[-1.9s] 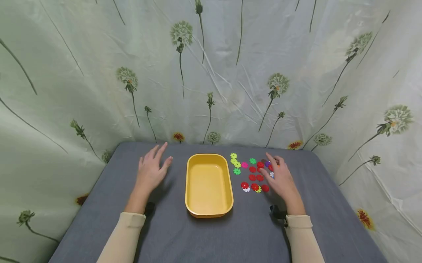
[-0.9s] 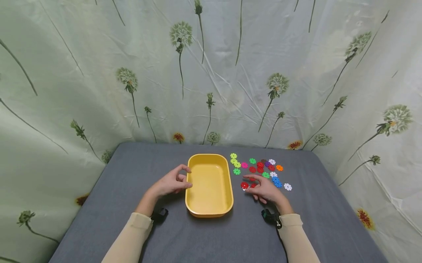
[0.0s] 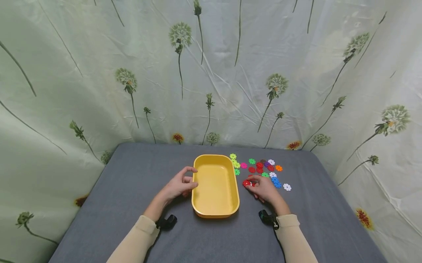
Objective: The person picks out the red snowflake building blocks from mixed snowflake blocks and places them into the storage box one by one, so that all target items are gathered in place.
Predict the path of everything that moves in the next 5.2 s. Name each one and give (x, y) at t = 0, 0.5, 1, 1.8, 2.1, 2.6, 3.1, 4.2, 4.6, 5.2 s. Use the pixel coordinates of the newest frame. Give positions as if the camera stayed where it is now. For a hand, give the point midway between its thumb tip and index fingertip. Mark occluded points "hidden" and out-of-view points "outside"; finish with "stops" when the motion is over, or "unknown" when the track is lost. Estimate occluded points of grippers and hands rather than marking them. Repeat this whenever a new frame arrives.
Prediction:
red snowflake block: (247, 183) (247, 179) (239, 161) (207, 159) (204, 165) (204, 170) stops
right hand: (244, 185) (247, 180) (237, 164) (204, 161) (201, 167) (201, 172) (202, 172) (237, 156) (252, 167) (251, 179)

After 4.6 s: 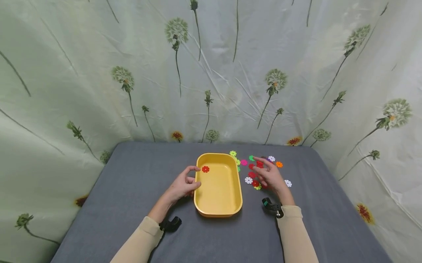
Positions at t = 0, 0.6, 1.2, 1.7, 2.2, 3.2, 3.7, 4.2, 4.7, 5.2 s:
red snowflake block: (252, 175) (252, 175) (251, 174) (252, 167) (236, 152) (214, 163) (214, 167) stops
right hand: (252, 164) (251, 176) (250, 175) (250, 168) (233, 154) (210, 165) (211, 169) (208, 166) (221, 151) (256, 153)

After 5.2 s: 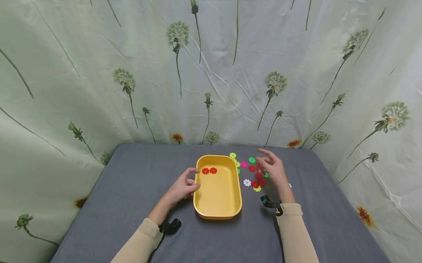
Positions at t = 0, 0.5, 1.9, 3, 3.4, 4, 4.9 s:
red snowflake block: (252, 169) (252, 169) (249, 162) (205, 161) (204, 171) (203, 178) (207, 178)
right hand: (255, 155) (254, 167) (247, 163) (201, 164) (199, 173) (200, 180) (217, 159)

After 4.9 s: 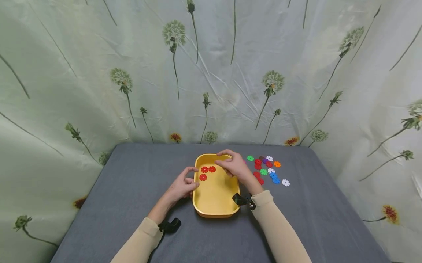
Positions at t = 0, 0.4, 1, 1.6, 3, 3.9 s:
red snowflake block: (258, 167) hidden hidden (259, 168) (254, 171) (217, 161)
right hand: (214, 160) (242, 155) (260, 166) (259, 170) (255, 172) (218, 161)

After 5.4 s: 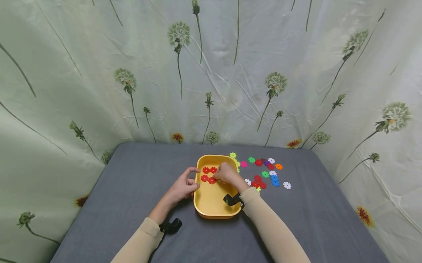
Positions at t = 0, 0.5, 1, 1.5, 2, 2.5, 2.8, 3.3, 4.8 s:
red snowflake block: (258, 178) (258, 178) (258, 178) (258, 178) (258, 178) (258, 179) (257, 174) (240, 164) (205, 187)
right hand: (214, 180) (211, 169) (246, 158) (258, 173) (257, 179) (259, 179) (258, 173) (240, 162) (203, 185)

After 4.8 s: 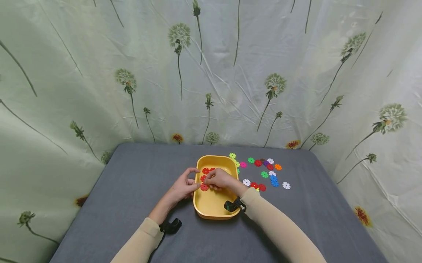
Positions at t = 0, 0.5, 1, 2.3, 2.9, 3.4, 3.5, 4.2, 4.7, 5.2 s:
red snowflake block: (254, 186) (254, 186) (254, 186) (254, 186) (254, 186) (254, 186) (255, 187) (254, 180) (239, 171) (216, 175)
right hand: (203, 185) (203, 184) (202, 182) (258, 166) (254, 184) (254, 187) (254, 187) (254, 178) (239, 169) (215, 172)

